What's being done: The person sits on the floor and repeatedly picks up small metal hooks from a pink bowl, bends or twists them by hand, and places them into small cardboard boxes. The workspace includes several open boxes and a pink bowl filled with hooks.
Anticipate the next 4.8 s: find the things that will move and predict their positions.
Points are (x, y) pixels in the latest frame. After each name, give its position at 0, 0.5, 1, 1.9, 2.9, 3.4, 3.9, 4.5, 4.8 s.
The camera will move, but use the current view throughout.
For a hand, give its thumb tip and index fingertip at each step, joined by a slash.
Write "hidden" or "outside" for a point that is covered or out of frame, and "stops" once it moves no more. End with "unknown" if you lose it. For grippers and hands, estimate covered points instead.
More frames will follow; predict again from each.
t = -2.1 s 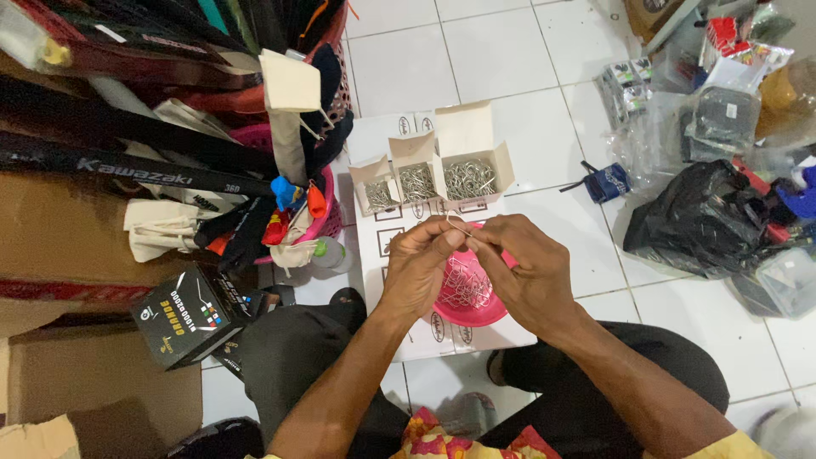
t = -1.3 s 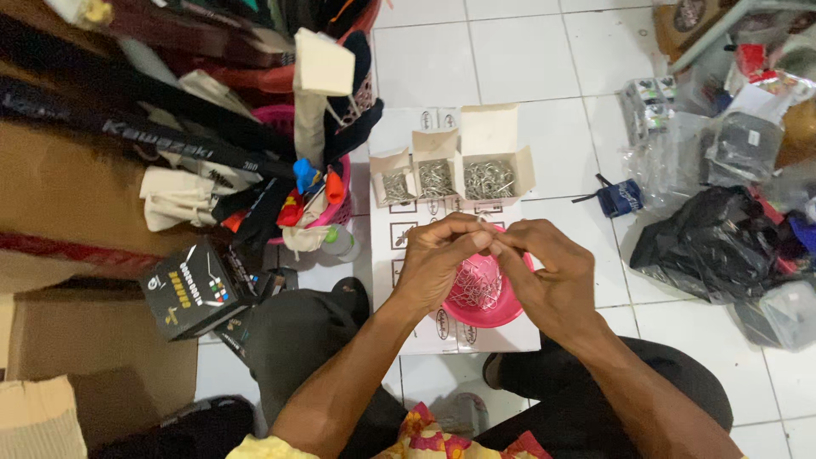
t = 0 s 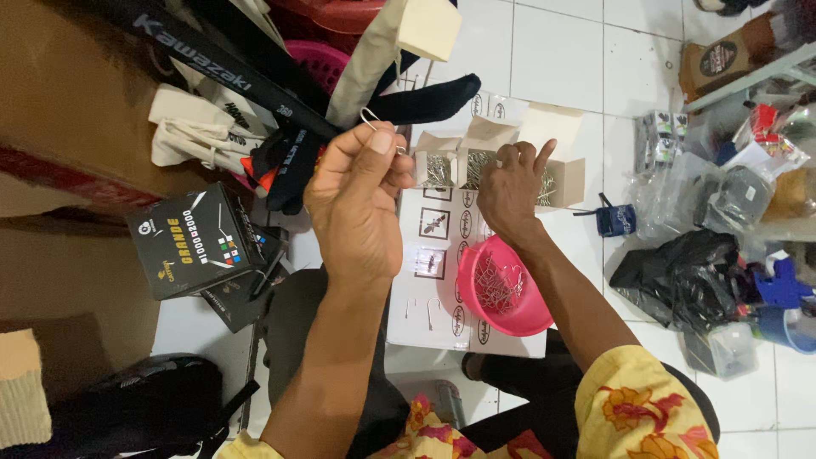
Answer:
silver fishing hook: (372, 122) (421, 132) (449, 146) (554, 269) (540, 264) (539, 259) (545, 259) (571, 259) (576, 258)
silver fishing hook: hidden hidden hidden (556, 286) (560, 273) (546, 274) (552, 271) (557, 260) (559, 258)
left hand: (385, 140)/(386, 129) (432, 148)/(428, 137) (456, 163)/(451, 156) (553, 278)/(551, 271) (536, 268)/(541, 265) (541, 266)/(538, 261) (543, 266)/(543, 262) (564, 263)/(567, 262) (569, 261)/(570, 263)
right hand: (489, 174)/(491, 172) (496, 291)/(484, 260) (507, 273)/(498, 283) (561, 293)/(551, 285) (570, 275)/(557, 277) (556, 280)/(549, 282) (557, 283)/(551, 286) (557, 268)/(552, 275) (560, 265)/(556, 272)

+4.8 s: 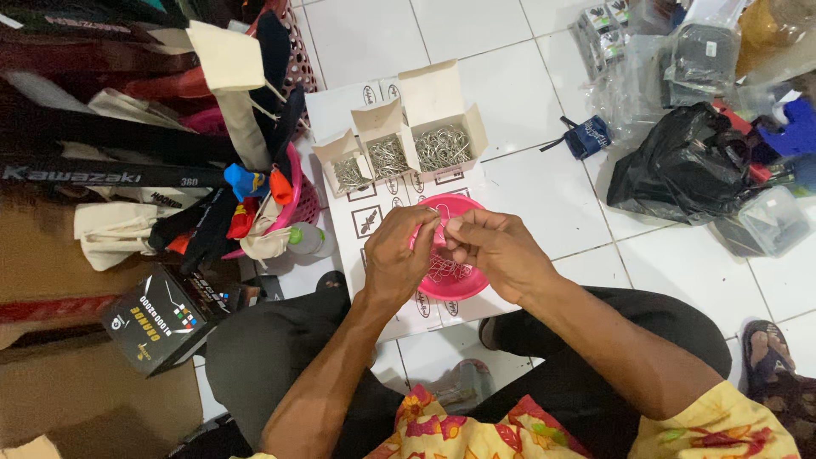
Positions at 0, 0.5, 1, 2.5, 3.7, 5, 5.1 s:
silver fishing hook: (440, 214) (444, 220) (438, 224) (137, 198) (213, 179) (434, 221) (433, 220)
silver fishing hook: (446, 217) (461, 207) (463, 212) hidden hidden hidden hidden
left hand: (435, 219)/(436, 221) (442, 225)/(443, 226) (443, 236)/(442, 230) (145, 203)/(160, 196) (230, 184)/(224, 186) (443, 238)/(438, 230) (440, 237)/(436, 228)
right hand: (449, 223)/(450, 231) (454, 215)/(454, 219) (467, 214)/(466, 212) (350, 182)/(363, 185) (441, 236)/(440, 232) (446, 241)/(449, 239) (445, 242)/(446, 238)

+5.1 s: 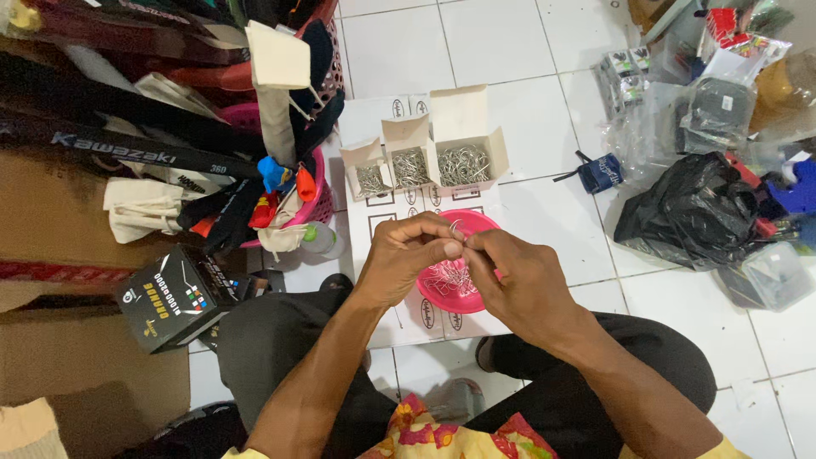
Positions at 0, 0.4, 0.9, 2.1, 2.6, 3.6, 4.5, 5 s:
silver fishing hook: (455, 231) (446, 226) (452, 230) (158, 174) (153, 170) (278, 162) (448, 221) (442, 217)
left hand: (460, 248)/(457, 239) (450, 238)/(449, 231) (456, 246)/(456, 237) (170, 181)/(181, 174) (165, 180)/(176, 173) (294, 172)/(291, 171) (456, 231)/(456, 231) (448, 226)/(442, 221)
right hand: (466, 252)/(467, 248) (465, 256)/(459, 246) (466, 254)/(467, 256) (376, 180)/(377, 177) (363, 179)/(370, 178) (450, 253)/(450, 242) (490, 228)/(491, 221) (478, 239)/(477, 227)

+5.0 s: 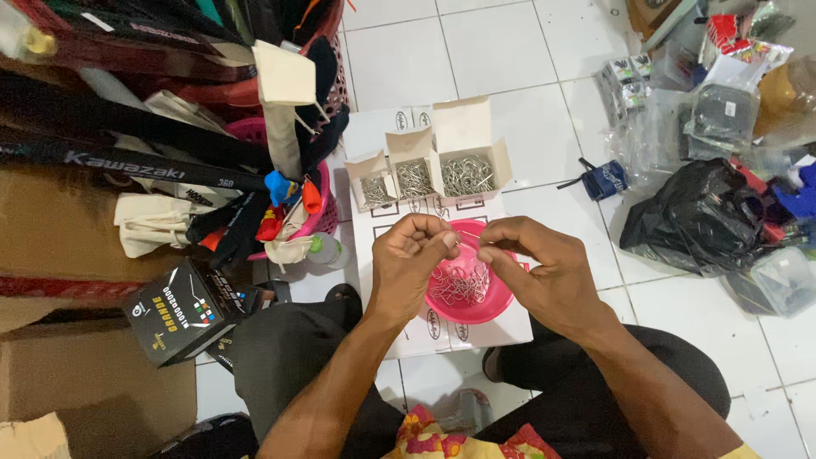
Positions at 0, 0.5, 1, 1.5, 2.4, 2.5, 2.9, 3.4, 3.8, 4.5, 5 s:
silver fishing hook: (447, 228) (444, 224) (448, 229) (449, 236) (451, 236) (451, 235) (443, 229) (449, 233) (450, 232) (259, 186) (249, 183)
left hand: (453, 237)/(448, 232) (453, 234)/(448, 228) (457, 245)/(458, 238) (460, 253)/(460, 247) (462, 254)/(460, 249) (462, 252)/(461, 248) (454, 244)/(454, 241) (461, 249)/(459, 246) (462, 249)/(459, 248) (283, 197)/(284, 199) (268, 196)/(271, 193)
right hand: (483, 251)/(482, 239) (488, 257)/(487, 267) (481, 256)/(481, 258) (479, 260)/(478, 264) (479, 265)/(477, 265) (483, 262)/(477, 262) (482, 261)/(472, 256) (480, 257)/(472, 259) (477, 258)/(473, 256) (459, 200)/(464, 202) (413, 181)/(417, 177)

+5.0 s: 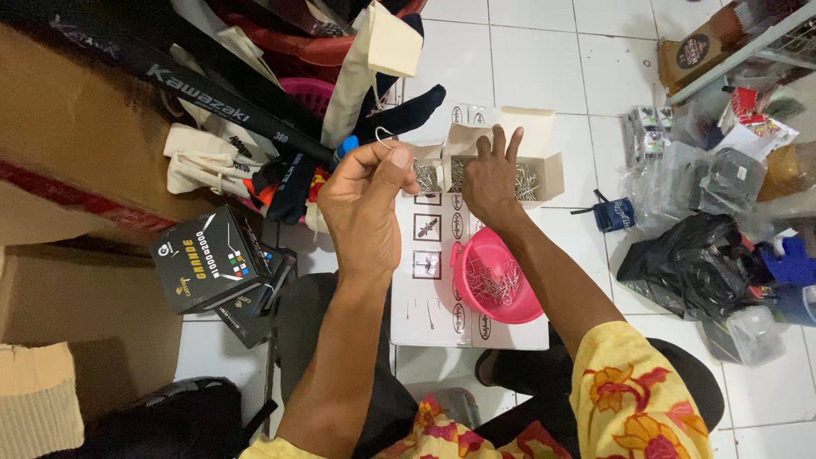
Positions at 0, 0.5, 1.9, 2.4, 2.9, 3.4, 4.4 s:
silver fishing hook: (385, 138) (419, 143) (538, 244) (540, 247) (521, 217) (531, 226) (504, 186)
silver fishing hook: hidden hidden (548, 259) (546, 257) (532, 225) (545, 236) hidden
left hand: (404, 154)/(400, 152) (437, 158)/(431, 164) (545, 257)/(536, 252) (547, 261)/(540, 257) (523, 222)/(519, 224) (538, 234)/(533, 233) (509, 191)/(510, 191)
right hand: (474, 175)/(476, 172) (501, 289)/(499, 278) (559, 258)/(548, 259) (552, 263)/(546, 270) (529, 243)/(528, 239) (550, 244)/(552, 245) (567, 238)/(568, 240)

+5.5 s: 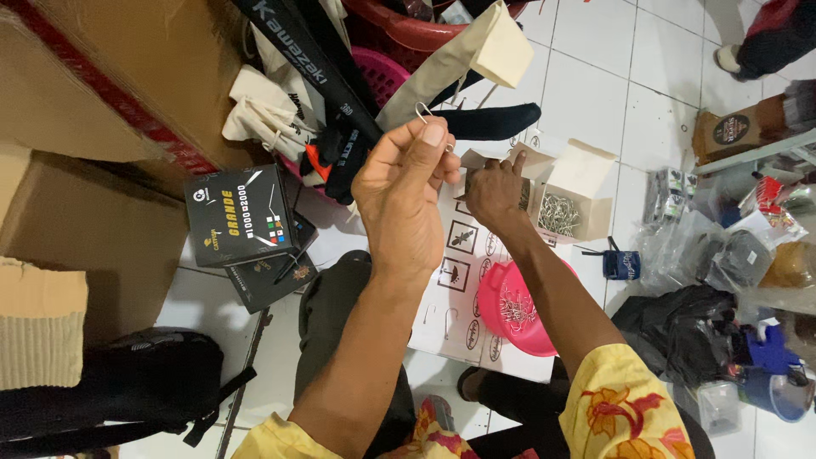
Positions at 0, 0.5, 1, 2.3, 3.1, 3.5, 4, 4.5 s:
silver fishing hook: (425, 116) (451, 124) (509, 152) (588, 252) (615, 271) (629, 282) (627, 281) (624, 267)
silver fishing hook: hidden hidden hidden (655, 288) (659, 296) (676, 302) (667, 297) (663, 299)
left hand: (440, 131)/(438, 123) (458, 144)/(456, 135) (516, 166)/(509, 160) (589, 259)/(584, 256) (616, 286)/(618, 280) (632, 299)/(634, 290) (630, 297)/(631, 291) (635, 280)/(631, 280)
right hand: (465, 193)/(479, 178) (535, 266)/(539, 281) (512, 275)/(509, 285) (656, 292)/(660, 287) (671, 315)/(672, 313) (675, 319)/(679, 315) (669, 319)/(672, 315) (663, 306)/(662, 306)

